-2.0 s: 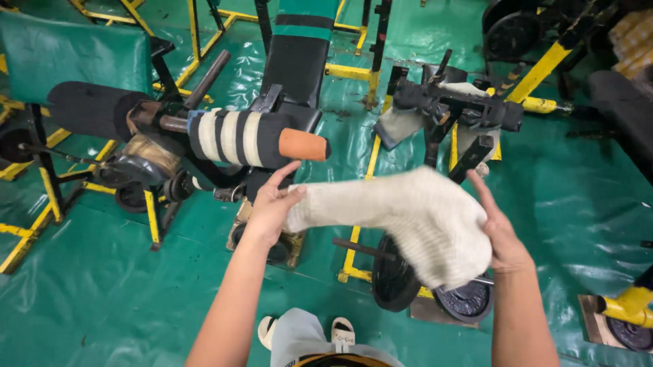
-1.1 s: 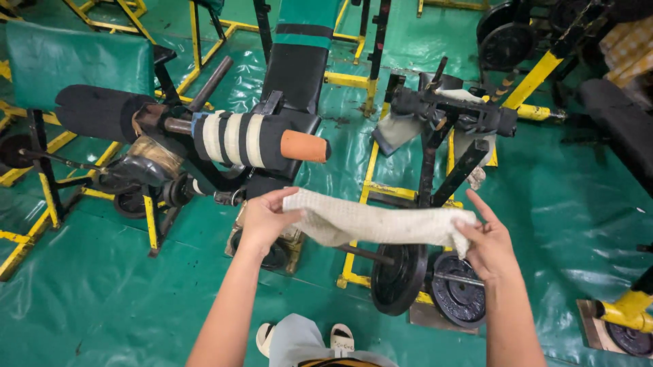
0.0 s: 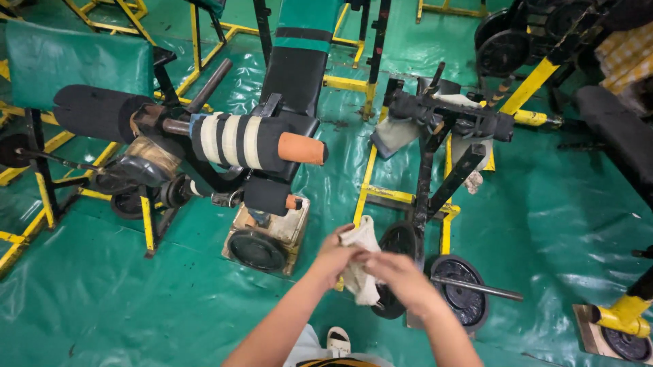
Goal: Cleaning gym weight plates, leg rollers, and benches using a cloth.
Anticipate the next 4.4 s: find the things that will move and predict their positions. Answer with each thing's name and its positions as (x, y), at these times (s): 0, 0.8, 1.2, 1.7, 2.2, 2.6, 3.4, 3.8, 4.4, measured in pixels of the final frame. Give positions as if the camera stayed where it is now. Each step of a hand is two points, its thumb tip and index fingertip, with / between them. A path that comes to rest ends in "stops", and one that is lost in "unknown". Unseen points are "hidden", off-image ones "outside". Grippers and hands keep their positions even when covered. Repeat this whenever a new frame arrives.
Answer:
cream waffle-weave cloth: (361, 260) (389, 202) (289, 117) (280, 131) (293, 149) (321, 158) (319, 246) (349, 297) outside
left hand: (358, 241)/(355, 226) (275, 132)/(257, 107) (255, 126)/(251, 115) (247, 126)/(244, 113) (245, 127)/(241, 112) (245, 127)/(241, 112) (258, 151)/(253, 118) (310, 216)/(313, 181) outside
right hand: (366, 268)/(358, 265) (424, 184)/(393, 171) (272, 149)/(280, 114) (274, 130)/(284, 117) (292, 167)/(293, 127) (313, 162)/(311, 135) (338, 242)/(327, 233) (371, 315)/(369, 289) outside

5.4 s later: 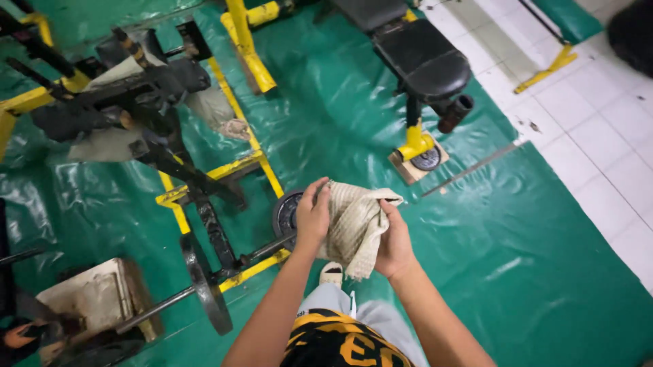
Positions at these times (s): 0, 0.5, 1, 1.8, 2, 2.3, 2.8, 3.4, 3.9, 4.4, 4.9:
cream waffle-weave cloth: (355, 226) (350, 138) (373, 64) (230, 17) outside outside (126, 64) (113, 3) (141, 20) (120, 86) (106, 89)
left hand: (325, 190)/(326, 182) (319, 114)/(319, 114) (325, 64)/(328, 66) (195, 35)/(187, 38) (130, 24)/(117, 31) (95, 31)/(93, 39) (117, 51)/(103, 54) (125, 44)/(118, 47) (117, 28)/(121, 38) (112, 36)/(124, 41) (119, 49)/(127, 52)
right hand: (383, 201)/(353, 200) (363, 107)/(342, 117) (376, 26)/(360, 44) outside outside outside/(112, 9) (111, 57)/(124, 69) outside/(97, 12) (135, 10)/(130, 22) (122, 75)/(117, 88) (111, 71)/(115, 86)

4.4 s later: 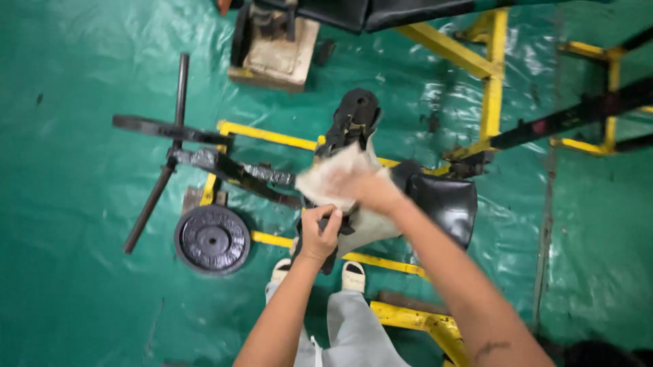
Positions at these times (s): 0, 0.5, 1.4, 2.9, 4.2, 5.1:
cream waffle-weave cloth: (335, 178) (333, 165) (330, 177) (373, 282) (462, 200) (462, 187)
left hand: (339, 210)/(337, 218) (332, 207)/(332, 213) (334, 205)/(334, 210) (337, 209)/(337, 217) (423, 215)/(423, 202) (425, 190)/(406, 179)
right hand: (352, 188)/(330, 175) (358, 180)/(328, 174) (346, 204)/(325, 194) (386, 282)/(383, 267) (443, 210)/(468, 198) (452, 187)/(461, 179)

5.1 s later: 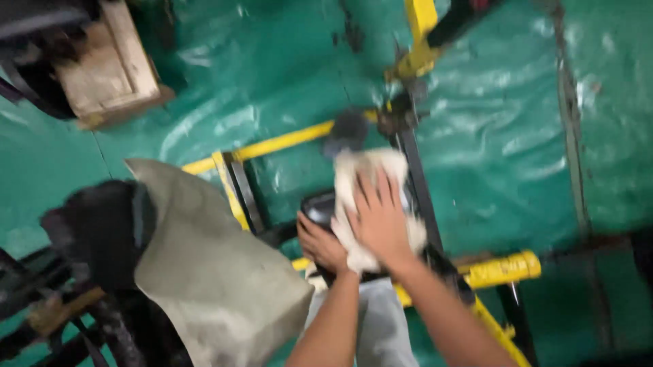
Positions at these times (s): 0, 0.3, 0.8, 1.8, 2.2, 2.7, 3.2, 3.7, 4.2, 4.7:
cream waffle-weave cloth: (372, 204) (393, 221) (397, 252) (379, 224) (405, 304) (471, 311) (430, 289) (360, 213) (371, 206) (354, 224)
left hand: (331, 219)/(298, 216) (335, 219)/(303, 211) (350, 222)/(338, 200) (363, 221)/(339, 203) (356, 223)/(342, 203) (354, 221)/(339, 203) (351, 222)/(337, 203) (348, 219)/(326, 203) (354, 224)/(338, 206) (342, 225)/(319, 209)
right hand: (357, 212)/(368, 190) (376, 228)/(389, 205) (386, 241)/(410, 229) (384, 196)/(410, 189) (414, 319)/(418, 297) (473, 339)/(469, 314) (434, 289)/(448, 269) (349, 230)/(347, 202) (362, 232)/(358, 200) (353, 222)/(330, 197)

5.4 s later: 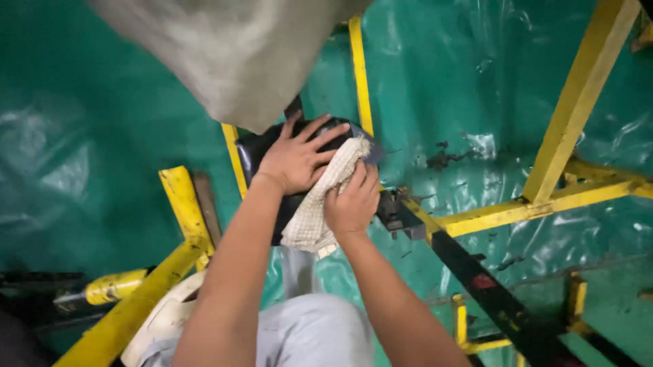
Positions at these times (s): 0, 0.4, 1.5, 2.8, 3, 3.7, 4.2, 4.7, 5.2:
cream waffle-weave cloth: (324, 199) (326, 198) (351, 145) (289, 132) (229, 150) (253, 185) (281, 172) (281, 176) (282, 179)
blue-gray cloth: (369, 148) (369, 148) (350, 139) (418, 157) (367, 182) (338, 172) (339, 187) (331, 257) (301, 239)
left hand: (330, 178)/(347, 156) (329, 173)/(345, 152) (345, 143)/(337, 133) (246, 134)/(252, 138) (182, 151)/(193, 146) (252, 192)/(256, 189) (303, 177)/(299, 183) (307, 186)/(300, 184) (310, 190)/(302, 191)
right hand: (336, 190)/(363, 167) (333, 185)/(360, 165) (358, 148)/(367, 137) (436, 199)/(436, 168) (381, 234)/(405, 201) (326, 171)/(356, 159) (357, 181)/(362, 185) (347, 262)/(354, 248) (319, 240)/(324, 226)

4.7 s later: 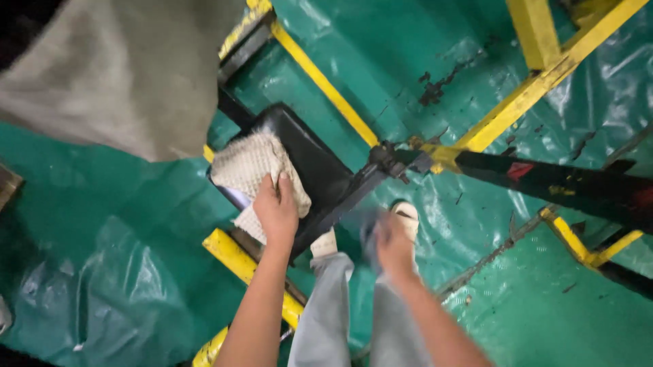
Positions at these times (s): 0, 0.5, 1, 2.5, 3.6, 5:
cream waffle-weave cloth: (257, 178) (257, 179) (256, 179) (352, 262) hidden hidden
blue-gray cloth: (369, 232) (338, 231) (326, 238) (425, 234) outside outside
left hand: (283, 174)/(280, 177) (287, 175)/(283, 181) (286, 176)/(282, 181) (353, 277)/(330, 259) unknown
right hand: (377, 226)/(376, 210) (346, 222)/(344, 207) (330, 245)/(321, 229) (434, 233)/(428, 224) outside outside

